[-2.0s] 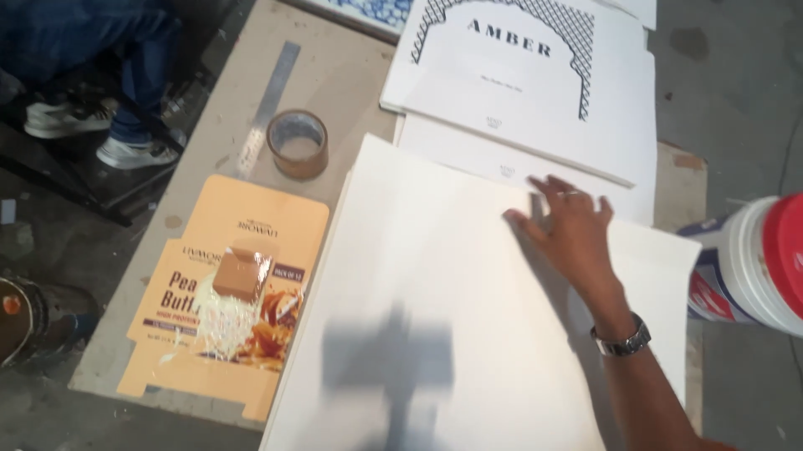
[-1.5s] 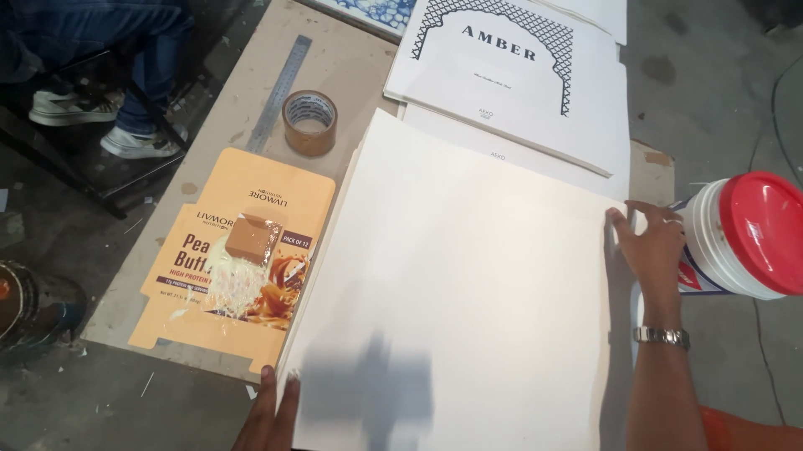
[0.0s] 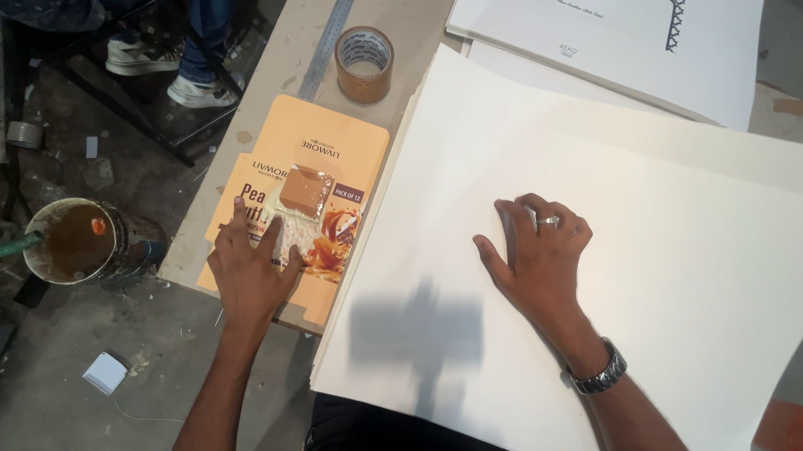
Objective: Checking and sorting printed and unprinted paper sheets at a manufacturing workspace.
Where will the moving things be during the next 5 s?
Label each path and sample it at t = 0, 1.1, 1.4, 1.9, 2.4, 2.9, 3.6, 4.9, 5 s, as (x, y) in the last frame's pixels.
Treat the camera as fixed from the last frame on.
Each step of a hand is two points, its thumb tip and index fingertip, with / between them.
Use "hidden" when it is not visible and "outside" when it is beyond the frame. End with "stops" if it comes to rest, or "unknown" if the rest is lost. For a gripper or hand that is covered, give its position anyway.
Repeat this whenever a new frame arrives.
left hand: (293, 250)/(275, 223) (425, 83)/(433, 54) (431, 73)/(439, 51) (416, 71)/(431, 60) (416, 76)/(430, 66) (422, 71)/(439, 56) (362, 229)/(382, 224) (313, 364)/(343, 345) (306, 376)/(338, 357)
right hand: (480, 241)/(503, 206) (478, 240)/(502, 194) (478, 242)/(502, 197) (482, 241)/(506, 198) (483, 242)/(508, 198) (483, 243)/(509, 198) (486, 239)/(513, 194) stops

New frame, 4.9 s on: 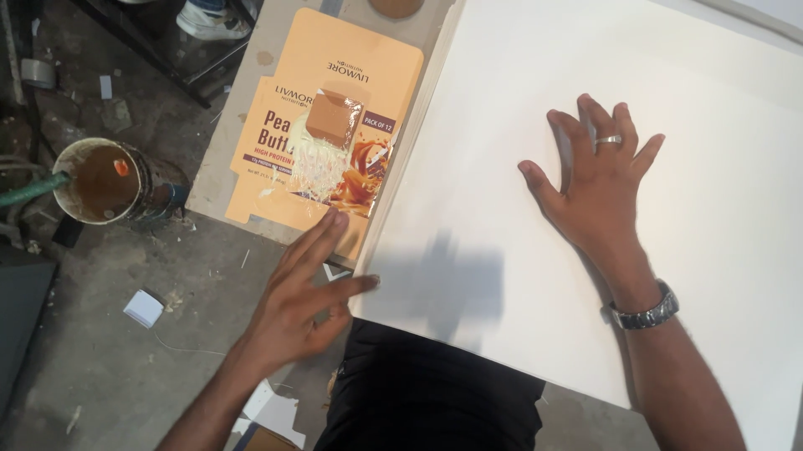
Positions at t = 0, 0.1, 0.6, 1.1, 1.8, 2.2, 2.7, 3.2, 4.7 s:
large white sheet with AMBER print on one side: (602, 200) (602, 200) (602, 200) (602, 200) (602, 200) (602, 200) (602, 200) (602, 200) (613, 160)
left hand: (338, 303)/(367, 284) (332, 314)/(363, 296) outside outside (415, 26)/(434, 24) (389, 193)/(400, 168) (332, 334)/(348, 346) (341, 258)/(360, 221) (445, 208)/(412, 40)
right hand: (522, 169)/(554, 118) (523, 166)/(556, 114) (511, 166)/(543, 111) (505, 172)/(539, 117) (507, 170)/(540, 117) (516, 169)/(549, 117) (529, 181)/(562, 127) (495, 257)/(515, 206) (507, 351)/(476, 305)

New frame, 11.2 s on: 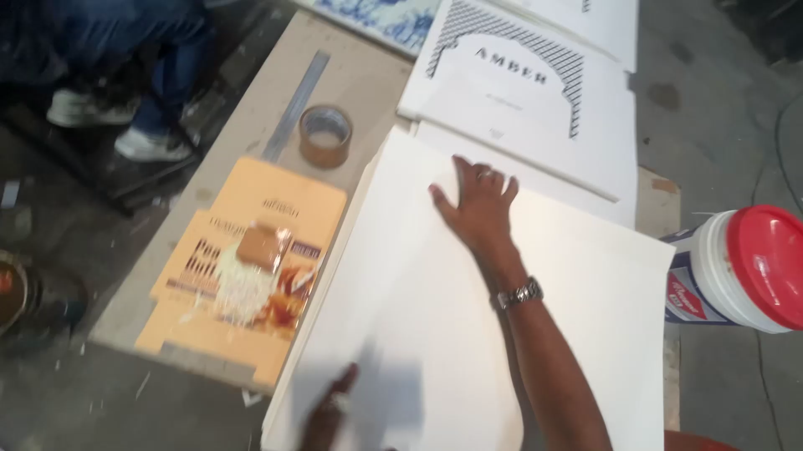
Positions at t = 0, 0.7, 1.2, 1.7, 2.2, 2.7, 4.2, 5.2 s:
large white sheet with AMBER print on one side: (477, 319) (513, 307) stops
right hand: (436, 191)/(463, 158) (451, 215)/(467, 188) (451, 218)/(467, 189) (448, 218)/(464, 187) (449, 220)/(465, 190) (448, 221)/(467, 189) (450, 222)/(469, 191) (451, 225)/(469, 198)

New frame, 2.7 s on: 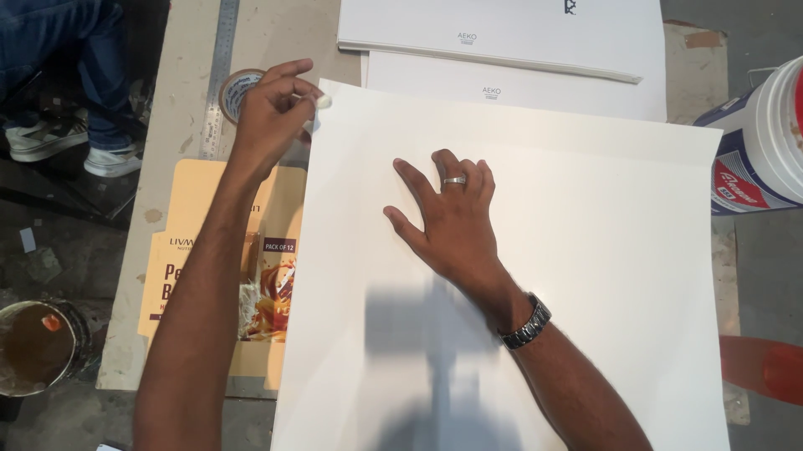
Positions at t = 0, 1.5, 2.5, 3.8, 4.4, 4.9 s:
left hand: (309, 106)/(318, 99) (301, 176)/(318, 165) outside outside/(274, 448) (277, 294)/(297, 273) (302, 112)/(330, 79)
right hand: (390, 213)/(401, 165) (393, 212)/(406, 165) (398, 213)/(410, 173) (407, 210)/(418, 169) (400, 205)/(414, 165) (397, 209)/(409, 165)

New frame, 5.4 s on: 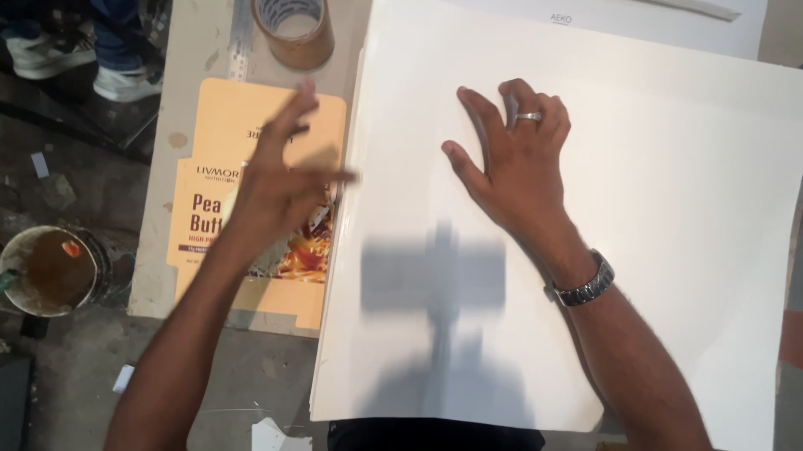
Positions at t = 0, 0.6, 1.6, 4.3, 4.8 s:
large white sheet with AMBER print on one side: (565, 232) (565, 232) (565, 232) outside outside
left hand: (330, 187)/(354, 176) (295, 397)/(322, 415) (409, 426)/(427, 375) unknown
right hand: (448, 148)/(468, 97) (457, 154)/(479, 102) (461, 437)/(473, 332) outside outside

